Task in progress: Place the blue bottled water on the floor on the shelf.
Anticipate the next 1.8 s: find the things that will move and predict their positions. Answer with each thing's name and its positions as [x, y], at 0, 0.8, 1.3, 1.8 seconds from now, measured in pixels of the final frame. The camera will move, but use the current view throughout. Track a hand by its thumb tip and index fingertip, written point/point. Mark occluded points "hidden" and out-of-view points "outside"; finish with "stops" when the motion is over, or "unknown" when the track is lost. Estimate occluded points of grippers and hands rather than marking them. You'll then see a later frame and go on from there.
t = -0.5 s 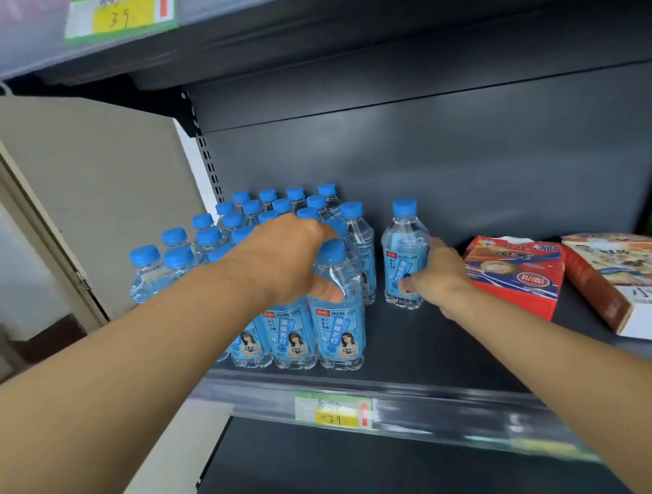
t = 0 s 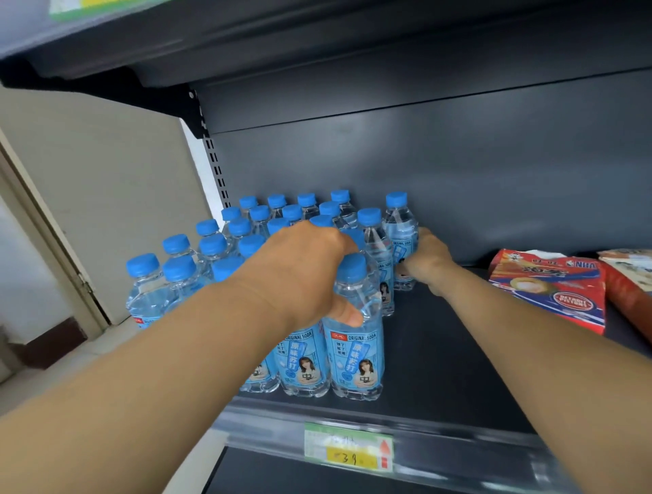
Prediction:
clear water bottle with blue cap and label: [400, 244] [380, 247] stops
left hand: [366, 314]/[359, 246] [367, 314]/[362, 235] [364, 314]/[354, 243] [368, 310]/[355, 218]
right hand: [395, 268]/[403, 241] [391, 235]/[370, 258] [387, 231]/[375, 257] [398, 249]/[396, 266]

